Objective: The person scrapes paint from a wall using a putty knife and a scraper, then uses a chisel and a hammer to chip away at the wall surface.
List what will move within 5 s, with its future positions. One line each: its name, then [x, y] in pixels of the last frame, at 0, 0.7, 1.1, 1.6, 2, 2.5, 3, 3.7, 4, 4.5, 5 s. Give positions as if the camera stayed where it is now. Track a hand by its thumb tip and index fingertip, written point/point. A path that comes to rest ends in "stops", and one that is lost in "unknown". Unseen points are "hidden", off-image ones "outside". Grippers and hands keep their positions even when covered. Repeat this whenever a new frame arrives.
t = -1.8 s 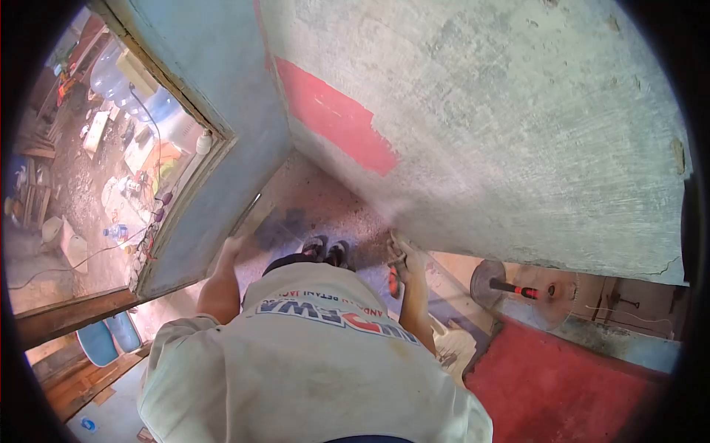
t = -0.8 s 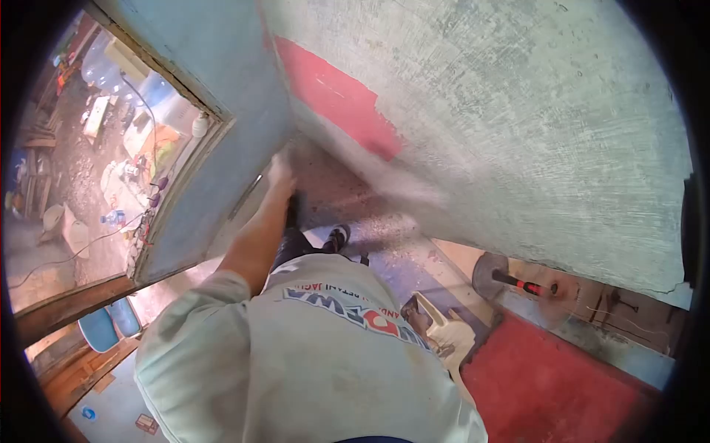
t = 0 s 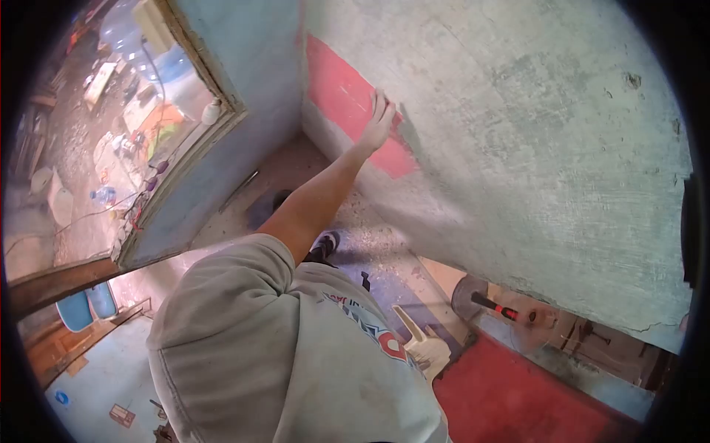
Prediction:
metal scraper trowel with orange-black handle: hidden [393, 225] [374, 204] [415, 189] [413, 190] [426, 190] [428, 218] [431, 218] [430, 218] [430, 212] [424, 205]
left hand: [386, 105]/[379, 104] [372, 209]/[375, 217] [363, 157]/[373, 164] [414, 169]/[402, 128] [403, 166]/[398, 131] [409, 166]/[406, 130] [418, 202]/[410, 168] [416, 203]/[413, 174] [416, 201]/[415, 171] [416, 200]/[417, 173] [411, 195]/[415, 171]
right hand: [383, 328]/[380, 333] [388, 235]/[394, 241] [385, 223]/[396, 206] [411, 204]/[423, 185] [414, 198]/[428, 183] [426, 193]/[433, 175] [428, 224]/[435, 208] [435, 219]/[438, 205] [433, 221]/[437, 207] [436, 221]/[434, 205] [429, 211]/[432, 200]

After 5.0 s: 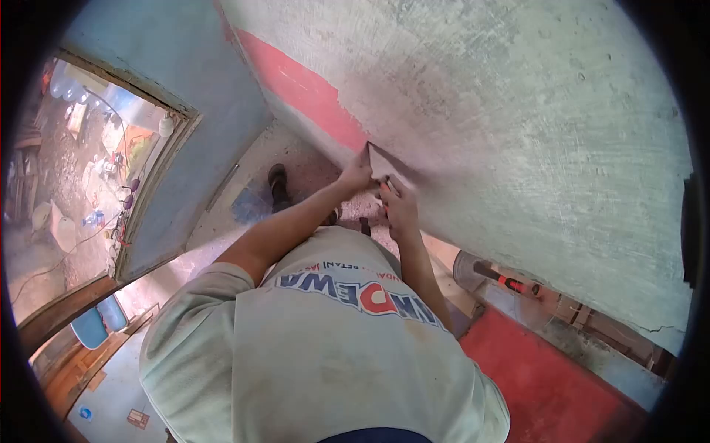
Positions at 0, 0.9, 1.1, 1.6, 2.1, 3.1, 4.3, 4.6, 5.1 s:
left hand: [371, 171]/[374, 144] [371, 172]/[373, 144] [366, 164]/[368, 139] [367, 165]/[372, 143] [361, 156]/[367, 132] [363, 166]/[362, 140] stops

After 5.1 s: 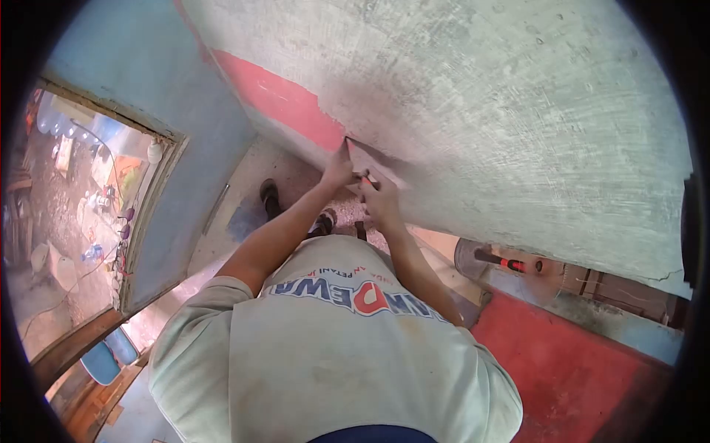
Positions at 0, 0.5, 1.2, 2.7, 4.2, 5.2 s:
left hand: [354, 163]/[354, 142] [352, 163]/[354, 141] [351, 159]/[352, 145] [360, 165]/[363, 138] [341, 162]/[344, 139] [347, 160]/[343, 133]
right hand: [363, 184]/[366, 168] [357, 178]/[360, 162] [361, 180]/[364, 171] [374, 188]/[377, 176] [354, 173]/[356, 170] [364, 181]/[364, 178]

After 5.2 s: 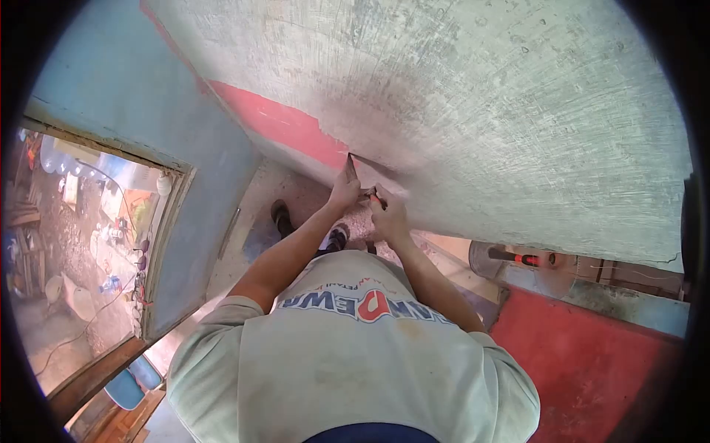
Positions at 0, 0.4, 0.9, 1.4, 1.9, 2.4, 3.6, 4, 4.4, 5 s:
metal scraper trowel with orange-black handle: [372, 192] [376, 193] [370, 187] [362, 182] stops
left hand: [353, 178]/[346, 151] [367, 178]/[355, 150] [357, 172]/[350, 149] [350, 173]/[346, 147] [343, 169]/[337, 147] [352, 172]/[348, 148] [344, 171]/[341, 146] [349, 176]/[343, 150] [344, 170]/[342, 147] [341, 168]/[337, 147]
right hand: [371, 198]/[372, 195] [377, 198]/[376, 191] [370, 193]/[370, 183] [364, 188]/[366, 175] [356, 184]/[358, 175] stops

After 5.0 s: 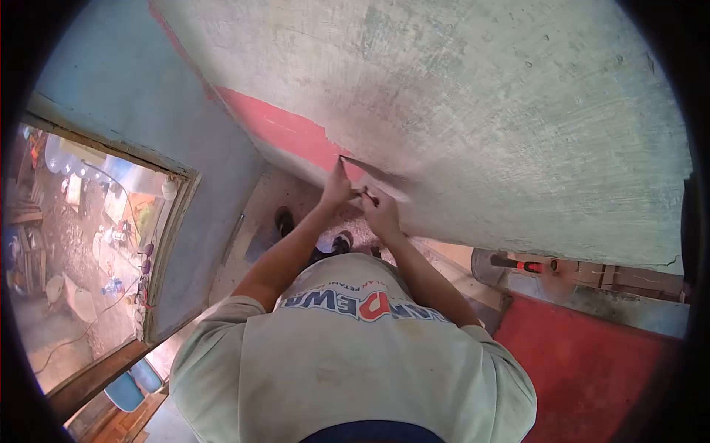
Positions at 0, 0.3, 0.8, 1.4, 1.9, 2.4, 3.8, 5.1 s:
metal scraper trowel with orange-black handle: [363, 190] [350, 187] [359, 188] [382, 198] [374, 195] [363, 189] [367, 193] [360, 187]
left hand: [346, 176]/[343, 155] [340, 176]/[340, 154] [353, 177]/[341, 153] [359, 184]/[351, 157] [367, 183]/[345, 157] [343, 178]/[335, 153] [349, 184]/[342, 164] [349, 174]/[334, 153]
right hand: [365, 197]/[365, 187] [352, 192]/[355, 182] [360, 195]/[361, 186] [384, 203]/[382, 193] [375, 199]/[373, 189] [367, 193]/[367, 182] [365, 200]/[364, 184] [358, 190]/[353, 176]

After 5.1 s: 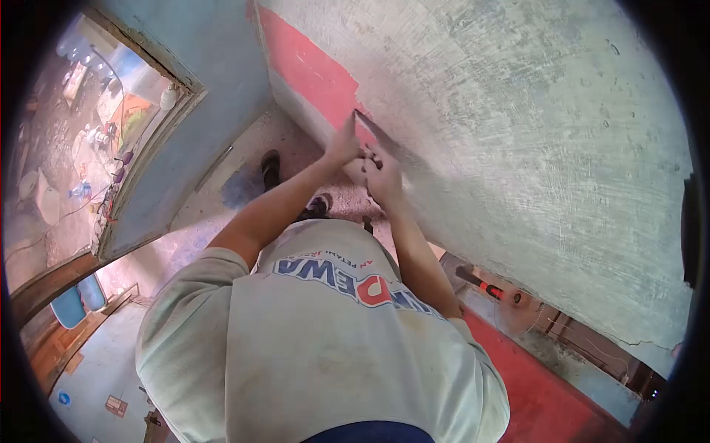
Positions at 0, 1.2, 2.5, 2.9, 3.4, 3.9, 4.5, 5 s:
metal scraper trowel with orange-black handle: [371, 156] [374, 160] [370, 155] [369, 152] [360, 146] [373, 155] [384, 166] [369, 152]
left hand: [363, 140]/[355, 113] [363, 143]/[354, 113] [359, 142]/[351, 113] [354, 134]/[349, 107] [348, 130]/[342, 107] [359, 140]/[351, 114] [367, 144]/[361, 114] [356, 136]/[351, 108]
right hand: [369, 159]/[369, 143] [372, 164]/[374, 148] [368, 157]/[368, 142] [368, 155]/[369, 141] [359, 145]/[361, 132] [373, 158]/[374, 143] [381, 167]/[383, 149] [368, 157]/[371, 142]

